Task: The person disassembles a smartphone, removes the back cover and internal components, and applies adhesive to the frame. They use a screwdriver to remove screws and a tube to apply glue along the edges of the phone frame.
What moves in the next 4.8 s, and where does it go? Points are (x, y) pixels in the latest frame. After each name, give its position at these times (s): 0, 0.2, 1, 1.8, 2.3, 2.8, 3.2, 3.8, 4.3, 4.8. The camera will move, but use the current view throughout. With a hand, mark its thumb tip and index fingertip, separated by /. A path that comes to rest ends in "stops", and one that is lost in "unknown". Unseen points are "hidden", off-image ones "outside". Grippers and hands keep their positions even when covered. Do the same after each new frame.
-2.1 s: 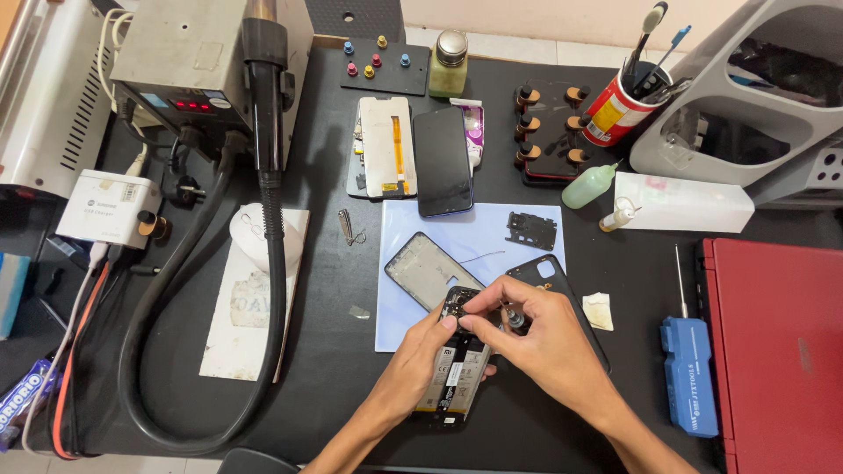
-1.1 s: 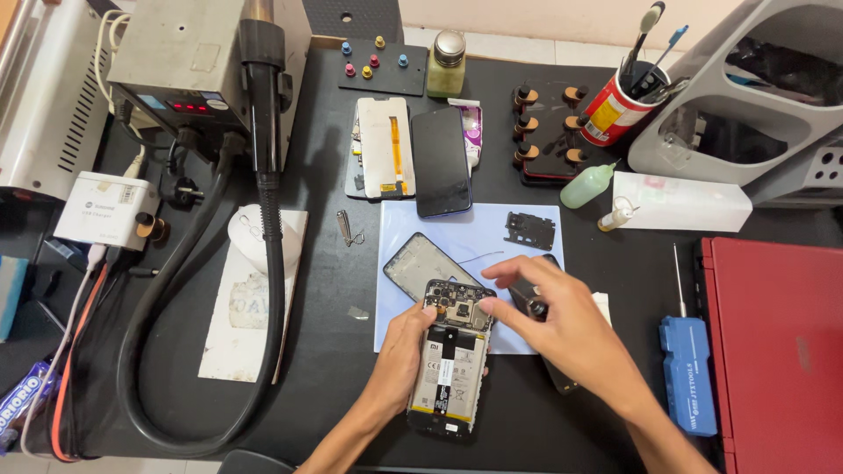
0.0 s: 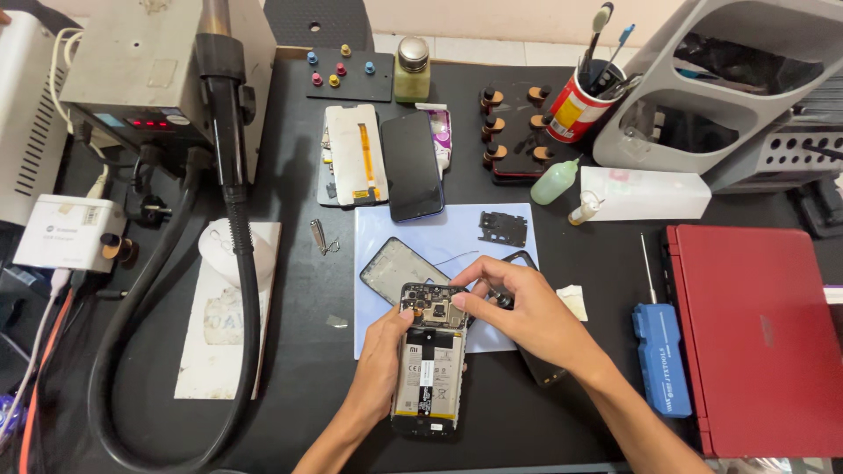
opened smartphone with exposed battery: (429, 361) (431, 359) (421, 354) (431, 360) (451, 333) (484, 323) (470, 316) stops
small black motherboard cover plate: (502, 228) (502, 228) (502, 228) (502, 228) (502, 228) (502, 228) (514, 219) (547, 212) (505, 249) (476, 265)
black precision screwdriver: (502, 300) (503, 299) (563, 267) (537, 222) hidden hidden hidden (610, 236) (584, 256) (553, 266)
left hand: (408, 308)/(444, 310) (407, 307)/(442, 313) (392, 305)/(433, 313) (407, 306)/(448, 316) (433, 281)/(476, 305) (471, 269)/(511, 290) (453, 261)/(496, 279) (445, 259)/(473, 268) (445, 262)/(475, 263) (432, 252)/(478, 271)
right hand: (458, 304)/(453, 290) (459, 304)/(454, 290) (522, 269)/(522, 255) (519, 235)/(530, 209) (515, 236)/(538, 206) (517, 236)/(534, 203) (517, 242)/(543, 213) (573, 231)/(573, 227) (538, 256)/(536, 244) (512, 268)/(508, 256)

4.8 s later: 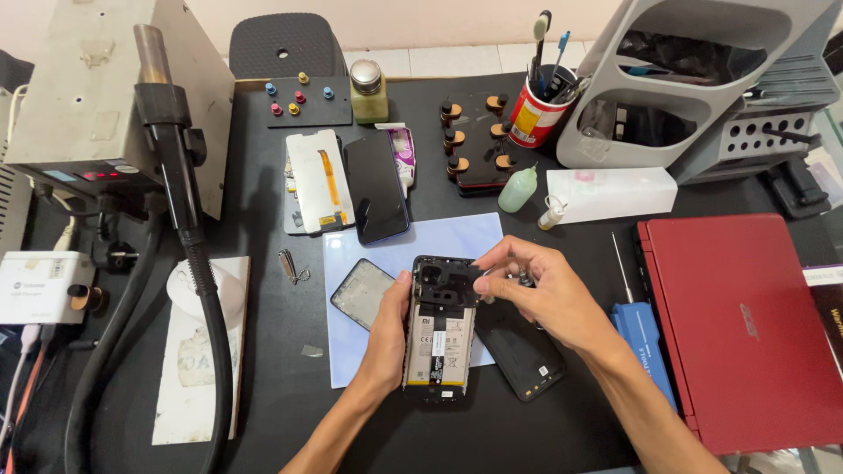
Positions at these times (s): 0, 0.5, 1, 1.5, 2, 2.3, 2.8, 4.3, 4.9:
opened smartphone with exposed battery: (441, 330) (440, 331) (440, 331) (442, 339) (444, 344) (429, 334) (435, 342) (442, 350) (447, 355)
small black motherboard cover plate: (447, 283) (448, 283) (448, 283) (450, 286) (450, 289) (429, 280) (437, 287) (447, 286) (460, 297)
black precision screwdriver: (522, 278) (523, 282) (525, 283) (523, 282) (520, 281) (531, 294) (548, 315) (533, 317) (540, 323)
left hand: (403, 274)/(452, 288) (411, 278)/(451, 301) (423, 279)/(454, 290) (422, 281)/(456, 293) (449, 300)/(460, 293) (431, 288)/(439, 290) (438, 296)/(416, 246) (462, 320)/(471, 315) (479, 337)/(474, 329)
right hand: (480, 284)/(478, 271) (478, 287)/(483, 278) (477, 288)/(492, 283) (489, 268)/(478, 282) (480, 281)/(484, 289) (531, 283)/(525, 267) (531, 328)/(535, 303) (516, 337)/(494, 300) (515, 335)/(520, 313)

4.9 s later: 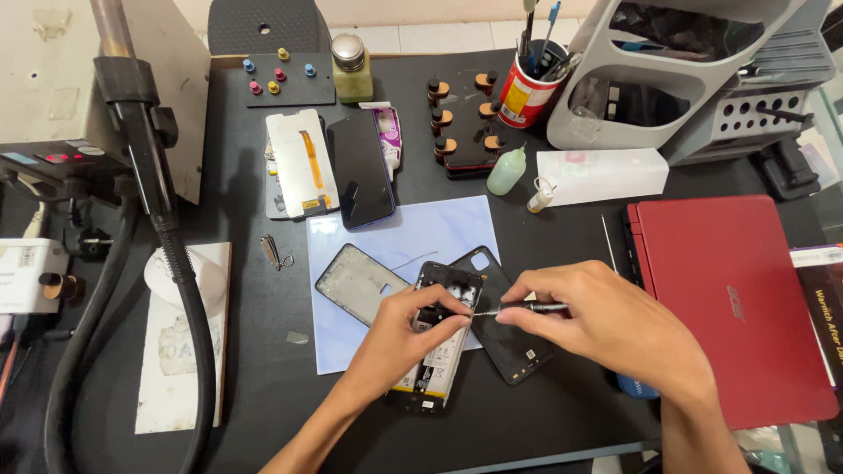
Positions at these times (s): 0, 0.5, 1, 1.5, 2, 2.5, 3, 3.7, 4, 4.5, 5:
opened smartphone with exposed battery: (435, 341) (431, 339) (426, 340) (429, 343) (429, 344) (426, 346) (426, 345) (422, 347) (423, 348) (426, 348) (429, 359)
small black motherboard cover plate: (449, 282) (441, 274) (438, 274) (441, 277) (440, 277) (438, 280) (438, 278) (434, 272) (436, 273) (439, 286) (439, 290)
black precision screwdriver: (529, 308) (549, 242) (484, 251) (478, 259) (478, 261) (477, 265) (478, 265) (484, 274) (479, 274) (477, 280) (444, 305)
left hand: (467, 322)/(463, 314) (453, 311)/(453, 310) (451, 309)/(451, 308) (455, 312)/(455, 311) (454, 313)/(455, 312) (454, 312)/(457, 308) (450, 305)/(456, 302) (438, 298)/(448, 300) (443, 297)/(450, 300) (454, 321)/(437, 247) (450, 314)/(434, 240)
right hand: (504, 321)/(510, 297) (542, 269)/(535, 238) (489, 273)/(511, 235) (481, 282)/(506, 252) (487, 272)/(508, 256) (480, 280)/(508, 260) (489, 275)/(509, 255) (508, 280)/(548, 254) (503, 279)/(535, 253) (497, 289)/(522, 265) (467, 314)/(469, 298)

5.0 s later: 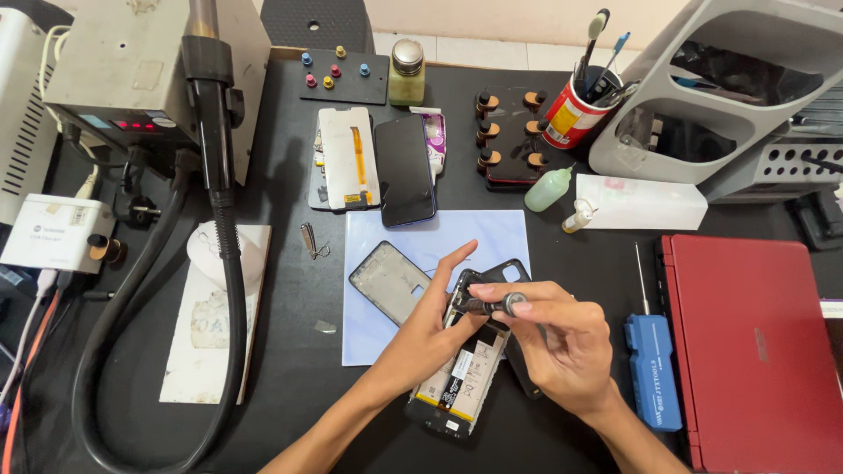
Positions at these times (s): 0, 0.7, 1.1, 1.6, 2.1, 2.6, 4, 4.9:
opened smartphone with exposed battery: (461, 358) (462, 361) (462, 360) (463, 359) (461, 359) (445, 340) (455, 342) (453, 339)
black precision screwdriver: (487, 305) (485, 306) (475, 306) (478, 303) (474, 293) (542, 264) (537, 268) (525, 285)
left hand: (487, 316)/(477, 243) (495, 318)/(482, 251) (488, 320)/(486, 252) (483, 319)/(483, 254) (481, 317)/(481, 250) (468, 296)/(478, 260) (488, 316)/(490, 308) (459, 282)/(475, 251)
right hand: (507, 318)/(516, 301) (494, 317)/(514, 301) (481, 326)/(499, 306) (486, 316)/(506, 299) (485, 312)/(502, 290) (552, 255)/(564, 233) (560, 265)/(588, 240) (543, 296)/(569, 274)

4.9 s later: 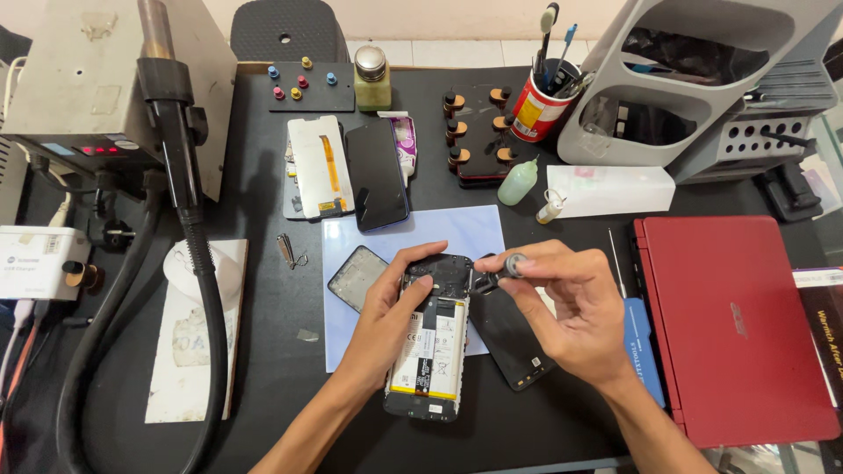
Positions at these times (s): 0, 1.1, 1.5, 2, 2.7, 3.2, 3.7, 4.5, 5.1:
opened smartphone with exposed battery: (429, 337) (432, 335) (427, 330) (419, 322) (421, 325) (438, 348) (439, 349) (455, 362) (456, 367)
small black motherboard cover plate: (440, 276) (440, 277) (433, 273) (424, 265) (426, 269) (452, 281) (456, 284) (479, 308) (481, 315)
black precision screwdriver: (493, 278) (479, 275) (476, 269) (509, 253) (503, 267) (512, 275) (509, 279) (490, 274) (484, 280)
left hand: (432, 280)/(447, 248) (432, 279)/(446, 249) (427, 277)/(438, 245) (421, 267)/(431, 235) (431, 281)/(443, 266) (470, 322)/(473, 313) (470, 320)/(470, 321) (460, 303)/(478, 292) (466, 308)/(481, 295)
right hand: (512, 287)/(532, 263) (480, 291)/(503, 269) (488, 280)/(504, 263) (524, 255)/(548, 229) (516, 259)/(523, 240) (536, 273)/(554, 247) (530, 280)/(550, 253) (509, 286)/(526, 265) (484, 289)/(515, 272)

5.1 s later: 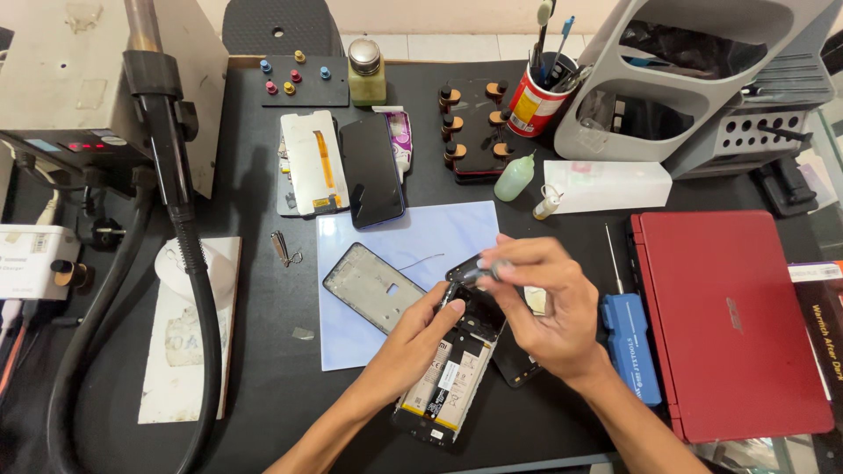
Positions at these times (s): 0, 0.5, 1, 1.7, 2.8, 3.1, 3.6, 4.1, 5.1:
opened smartphone with exposed battery: (452, 363) (452, 364) (450, 363) (383, 294) (373, 340) (386, 339) (401, 356) (404, 366) (413, 386)
black phone back cover: (510, 340) (510, 340) (510, 340) (510, 340) (461, 322) (443, 347) (394, 397) (393, 401) (408, 424)
small black motherboard cover plate: (477, 311) (477, 310) (477, 310) (389, 238) (354, 286) (362, 289) hidden hidden hidden
black precision screwdriver: (479, 275) (484, 272) (476, 274) (563, 289) (558, 311) stops
left hand: (461, 304)/(476, 291) (460, 305)/(475, 298) (459, 304)/(476, 289) (374, 277)/(388, 238) (346, 350)/(347, 282) (374, 359)/(349, 278) (409, 391)/(384, 295) (403, 378)/(350, 286) (381, 381)/(402, 353)
right hand: (480, 285)/(510, 267) (484, 281)/(512, 262) (490, 275)/(501, 265) (539, 261)/(553, 240) (498, 316)/(478, 264) (494, 333)/(460, 289) (418, 408)/(418, 338) (417, 408)/(418, 346) (483, 411)/(439, 383)

